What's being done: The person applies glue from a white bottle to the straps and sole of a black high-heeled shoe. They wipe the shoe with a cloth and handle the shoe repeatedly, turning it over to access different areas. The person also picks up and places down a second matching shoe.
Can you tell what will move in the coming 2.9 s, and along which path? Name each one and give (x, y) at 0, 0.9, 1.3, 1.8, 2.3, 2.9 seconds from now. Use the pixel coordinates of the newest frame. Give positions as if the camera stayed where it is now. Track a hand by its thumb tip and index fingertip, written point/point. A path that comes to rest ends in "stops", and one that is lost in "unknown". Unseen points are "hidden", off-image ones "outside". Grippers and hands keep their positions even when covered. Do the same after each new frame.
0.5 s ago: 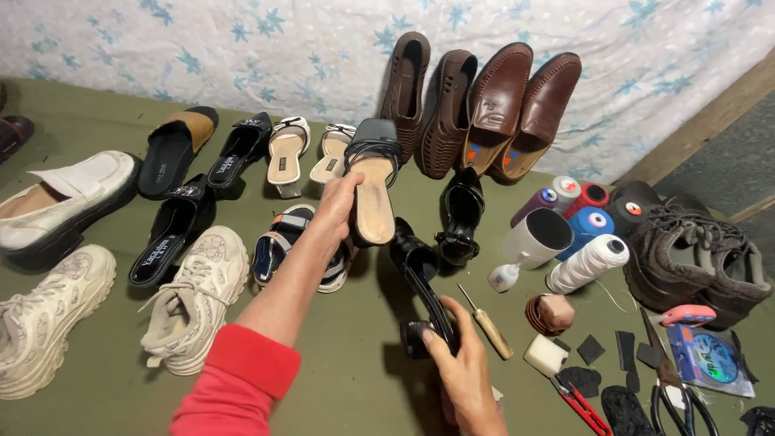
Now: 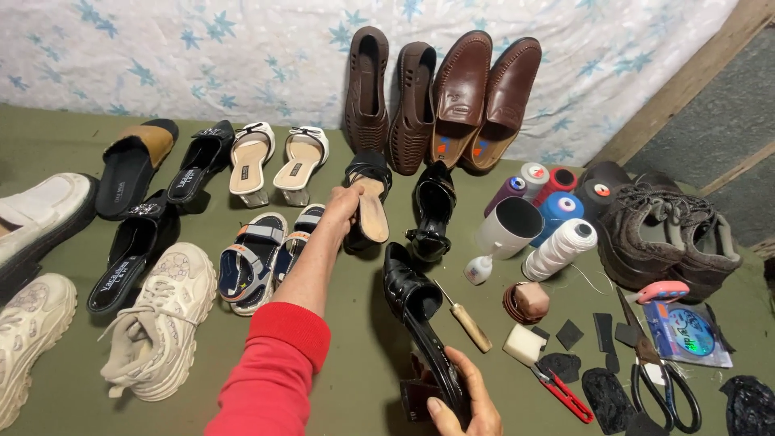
glossy black high-heeled mule: (424, 333) (421, 330) (417, 325) (377, 338) (346, 361) (340, 366)
left hand: (359, 189)/(359, 196) (344, 194)/(331, 191) (341, 221)/(342, 209) (380, 369)/(383, 355) (331, 371)/(323, 352) (328, 369)/(322, 360)
right hand: (432, 404)/(446, 351) (425, 411)/(445, 354) (414, 411)/(442, 356) outside/(404, 395) (464, 350)/(481, 321) (456, 334)/(465, 311)

